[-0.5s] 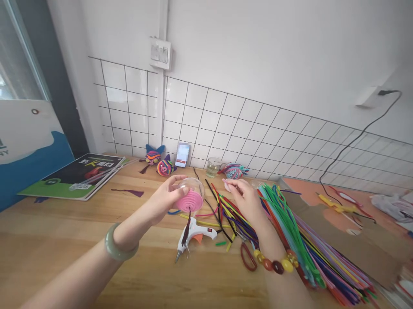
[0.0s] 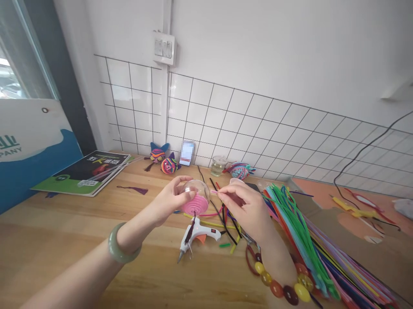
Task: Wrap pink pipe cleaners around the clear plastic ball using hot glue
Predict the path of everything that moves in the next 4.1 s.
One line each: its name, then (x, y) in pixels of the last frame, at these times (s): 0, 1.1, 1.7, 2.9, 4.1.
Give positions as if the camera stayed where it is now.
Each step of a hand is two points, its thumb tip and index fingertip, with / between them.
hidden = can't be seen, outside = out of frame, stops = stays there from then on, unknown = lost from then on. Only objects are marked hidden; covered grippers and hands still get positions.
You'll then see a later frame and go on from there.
long pink pipe cleaner: (236, 202) (232, 206) (229, 208) stops
left hand: (199, 191)/(193, 180) (200, 192)/(196, 184) (203, 197)/(198, 185) stops
right hand: (220, 194)/(217, 199) (215, 200)/(215, 207) (213, 203)/(211, 211) (212, 202)/(210, 209) (213, 202)/(210, 208)

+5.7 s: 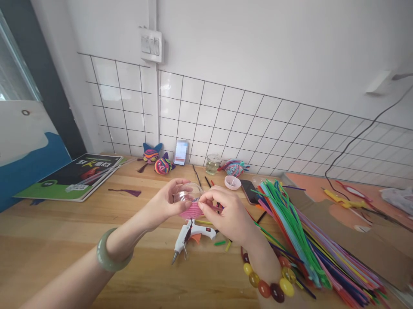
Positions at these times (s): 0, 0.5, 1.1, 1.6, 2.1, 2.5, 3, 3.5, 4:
clear plastic ball with pink coil and tassel: (190, 201) (189, 201) (189, 202) (188, 200) (184, 195) (184, 194) (183, 192) stops
long pink pipe cleaner: (219, 208) (218, 208) (217, 209) (243, 217) (230, 202) (224, 204) (218, 221) (214, 211) (214, 211)
left hand: (193, 201)/(189, 184) (194, 201)/(190, 185) (195, 202)/(189, 186) (192, 196)/(188, 184) (184, 188)/(190, 181) (183, 185)/(192, 182) (179, 183)/(188, 178) (176, 180)/(187, 178) (176, 181)/(187, 179)
right hand: (203, 204)/(200, 210) (202, 204)/(199, 210) (201, 206)/(199, 212) (204, 202)/(202, 205) (209, 195)/(199, 194) (206, 194)/(196, 194) (205, 193)/(197, 195) (204, 195)/(191, 191) (203, 194)/(191, 190)

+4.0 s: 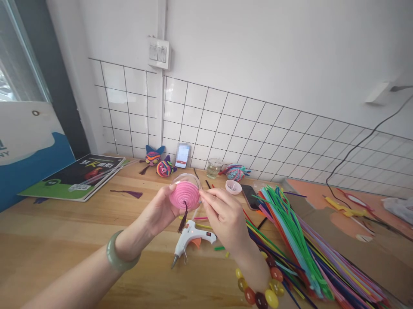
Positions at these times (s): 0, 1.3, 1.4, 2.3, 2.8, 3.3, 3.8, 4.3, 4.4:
long pink pipe cleaner: (216, 215) hidden hidden hidden hidden hidden (224, 180) (229, 169) (208, 168)
left hand: (179, 183)/(190, 182) (180, 184)/(188, 177) (180, 184)/(188, 175) (176, 181)/(194, 180) (186, 186)/(191, 185) (186, 187)/(189, 182) (185, 187)/(188, 183) (182, 186)/(187, 180) (175, 180)/(186, 177)
right hand: (206, 198)/(194, 192) (198, 200)/(196, 188) (192, 203)/(195, 187) (189, 203)/(201, 183) (188, 207)/(190, 187) (186, 209)/(188, 187) (206, 191)/(202, 192) (208, 191)/(203, 186) (202, 201)/(199, 202)

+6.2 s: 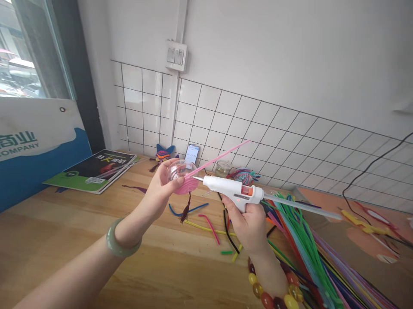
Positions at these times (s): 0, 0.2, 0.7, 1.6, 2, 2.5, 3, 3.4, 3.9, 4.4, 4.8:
clear plastic ball with pink coil and tassel: (183, 177) (183, 177) (184, 177) (185, 177) (185, 177) (185, 178) (185, 178) (185, 179) (181, 176) (186, 181) (196, 192)
long pink pipe cleaner: (217, 159) (231, 156) (231, 158) (230, 158) (230, 156) (229, 157) (229, 156) (230, 155) (219, 150) (226, 161) (248, 193)
white hot glue gun: (234, 191) (234, 191) (233, 191) (234, 192) (235, 191) (235, 191) (235, 192) (235, 191) (223, 204) (201, 239) (201, 239)
left hand: (185, 176)/(180, 161) (185, 177)/(180, 161) (186, 177)/(180, 161) (186, 177)/(182, 162) (185, 176)/(182, 162) (185, 177)/(182, 162) (184, 177)/(183, 162) (182, 177)/(184, 163) (180, 171)/(183, 163) (187, 177)/(187, 167) (198, 190)/(197, 178)
right hand: (225, 196)/(224, 196) (225, 197)/(224, 199) (226, 197)/(224, 202) (228, 199)/(226, 198) (227, 198)/(226, 199) (228, 198)/(227, 202) (228, 197)/(232, 212) (227, 197)/(230, 210) (227, 207)/(219, 219) (208, 213)/(211, 222) (224, 198)/(214, 190)

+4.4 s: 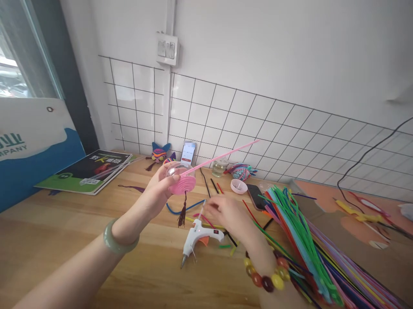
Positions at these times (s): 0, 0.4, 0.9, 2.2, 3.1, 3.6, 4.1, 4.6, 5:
clear plastic ball with pink coil and tassel: (181, 179) (191, 190) (192, 191) (192, 191) (199, 193) (196, 197) (195, 200) stops
long pink pipe cleaner: (221, 156) (243, 188) (247, 203) (233, 201) (229, 195) (231, 200) (237, 208) stops
left hand: (182, 174)/(182, 165) (193, 187)/(193, 175) (192, 186)/(194, 176) (188, 186)/(197, 176) (188, 184)/(195, 170) (190, 179)/(203, 184) (195, 187)/(198, 179) (193, 191)/(200, 183) (194, 191)/(199, 183)
right hand: (205, 210)/(208, 219) (219, 194)/(209, 186) (219, 196)/(206, 194) (214, 198)/(203, 191) (203, 206)/(206, 185) (204, 208)/(199, 190) (202, 211)/(197, 193) stops

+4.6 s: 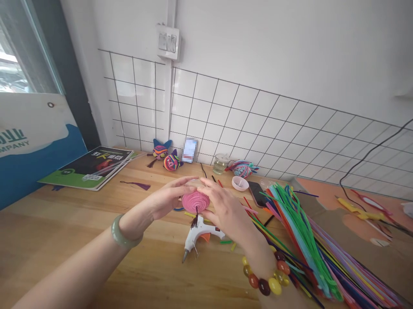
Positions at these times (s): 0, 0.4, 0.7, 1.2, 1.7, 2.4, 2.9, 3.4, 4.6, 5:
clear plastic ball with pink coil and tassel: (195, 197) (194, 197) (193, 197) (190, 194) (189, 193) (189, 191) (187, 183) (184, 180) (180, 171) (181, 172)
long pink pipe cleaner: (242, 206) (241, 206) (241, 206) (238, 198) (238, 192) (235, 190) (228, 171) (230, 157) (227, 151) (230, 152)
white hot glue gun: (197, 231) (197, 231) (197, 231) (197, 231) (197, 231) (197, 231) (197, 231) (198, 230) (236, 188) (234, 189)
left hand: (195, 187)/(201, 180) (195, 187)/(201, 180) (196, 187)/(201, 182) (192, 184)/(196, 179) (191, 182)/(197, 178) (185, 184)/(193, 172) (181, 177)/(191, 168) (176, 172)/(189, 164) (177, 171)/(177, 151) (179, 173)/(179, 152)
right hand: (202, 208)/(196, 190) (201, 209)/(196, 189) (200, 209)/(195, 190) (204, 206)/(202, 176) (220, 191)/(209, 188) (217, 192)/(208, 186) (205, 202)/(204, 209) (202, 236)/(217, 230) (228, 198)/(226, 201) (228, 198)/(226, 196)

